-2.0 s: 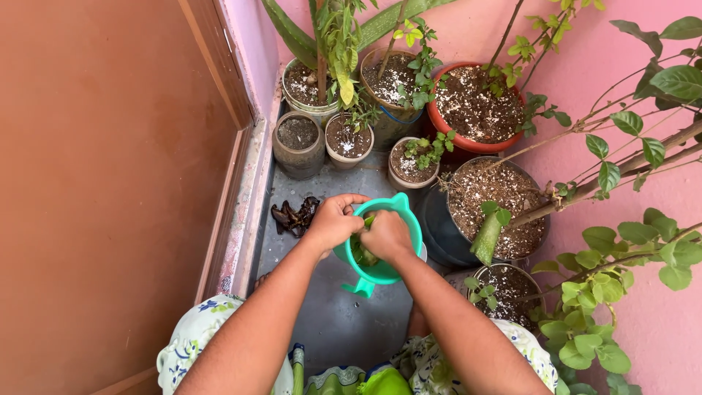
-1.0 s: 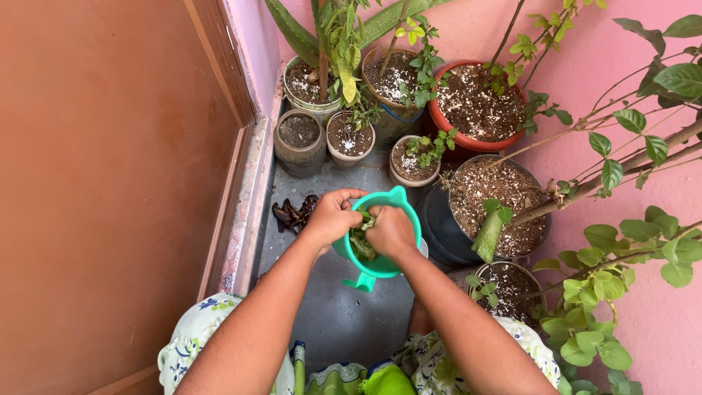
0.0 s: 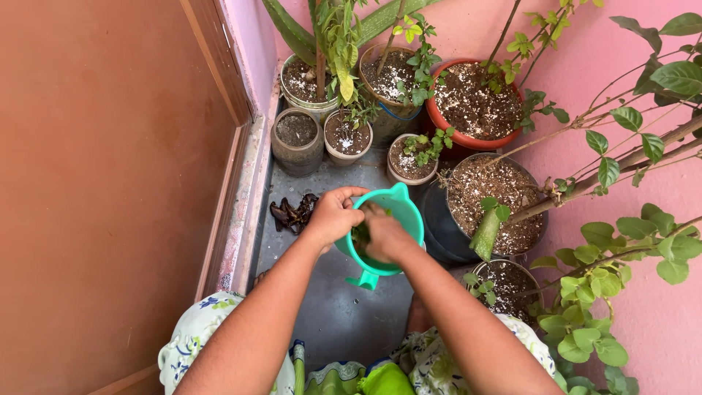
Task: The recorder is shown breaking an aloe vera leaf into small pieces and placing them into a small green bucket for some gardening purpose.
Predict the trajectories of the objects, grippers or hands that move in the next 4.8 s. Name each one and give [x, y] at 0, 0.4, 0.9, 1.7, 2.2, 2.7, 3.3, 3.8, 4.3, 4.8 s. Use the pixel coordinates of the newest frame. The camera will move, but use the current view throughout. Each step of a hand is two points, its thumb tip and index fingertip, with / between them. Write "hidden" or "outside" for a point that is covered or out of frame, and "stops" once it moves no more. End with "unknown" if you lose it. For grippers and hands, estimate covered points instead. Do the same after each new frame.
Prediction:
small green plastic bucket: [384, 232] [390, 245] [386, 232] [390, 253] [377, 236] [388, 242] [386, 230] [386, 235] [391, 256] [378, 241]
aloe vera pieces: [363, 235] [374, 226] [370, 240] [380, 238] [363, 245] [376, 227] [369, 236] [369, 239] [370, 262] [359, 242]
left hand: [360, 219]/[370, 194] [369, 230]/[383, 207] [366, 218]/[375, 195] [372, 236]/[382, 217] [359, 221]/[364, 201] [369, 231]/[374, 211] [365, 217]/[369, 198] [365, 220]/[371, 201] [375, 237]/[387, 221] [355, 223]/[355, 213]
right hand: [360, 242]/[361, 207] [360, 236]/[361, 214] [370, 218]/[370, 214] [365, 254]/[361, 244] [361, 226]/[367, 227] [358, 240]/[357, 227] [370, 220]/[370, 214] [369, 253]/[370, 206] [372, 248]/[367, 238] [361, 231]/[359, 223]

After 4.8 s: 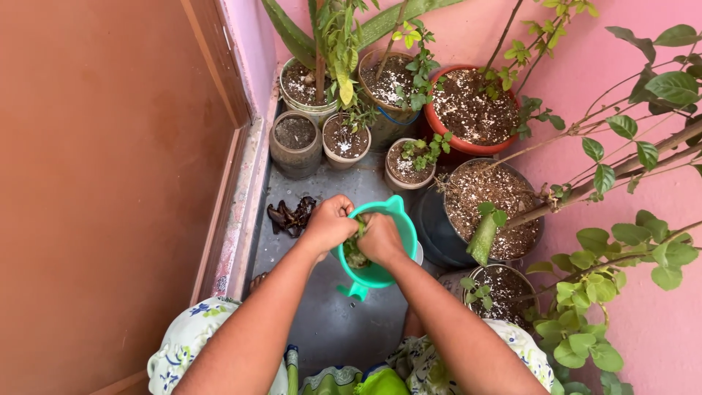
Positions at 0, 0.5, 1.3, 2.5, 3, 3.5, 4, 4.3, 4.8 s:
small green plastic bucket: [375, 245] [386, 258] [375, 250] [377, 244] [380, 236] [381, 242] [380, 244] [378, 241] [374, 239]
aloe vera pieces: [356, 246] [377, 241] [367, 231] [367, 234] [370, 235] [362, 247] [364, 253] [362, 247] [362, 242]
left hand: [352, 227]/[352, 217] [365, 242]/[364, 235] [356, 232]/[353, 223] [360, 226]/[355, 221] [359, 222]/[356, 217] [359, 229]/[355, 224] [365, 233]/[362, 227] [364, 228]/[357, 223] [358, 224]/[352, 216]
right hand: [359, 234]/[357, 227] [356, 248]/[357, 242] [356, 253]/[351, 228] [359, 244]/[358, 235] [372, 214]/[363, 210] [357, 248]/[360, 233] [363, 234]/[367, 235] [364, 232]/[369, 230] [365, 238]/[357, 224]

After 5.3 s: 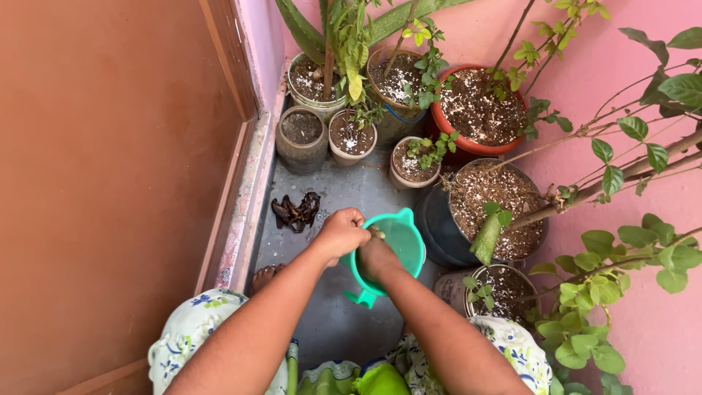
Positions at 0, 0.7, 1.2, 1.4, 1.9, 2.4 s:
small green plastic bucket: [387, 253] [386, 235] [363, 219] [356, 226] [367, 235] [369, 226]
aloe vera pieces: [374, 237] [373, 237] [360, 225] [350, 230] [365, 236] [368, 226]
left hand: [365, 235]/[363, 229] [357, 230]/[354, 223] [344, 229]/[338, 229] [338, 243]/[330, 241] [334, 256]/[337, 240] [377, 263]/[380, 255]
right hand: [362, 252]/[363, 234] [390, 244]/[364, 227] [395, 217]/[372, 204] [392, 208]/[372, 196] [382, 214]/[373, 197] [374, 205]/[362, 191]

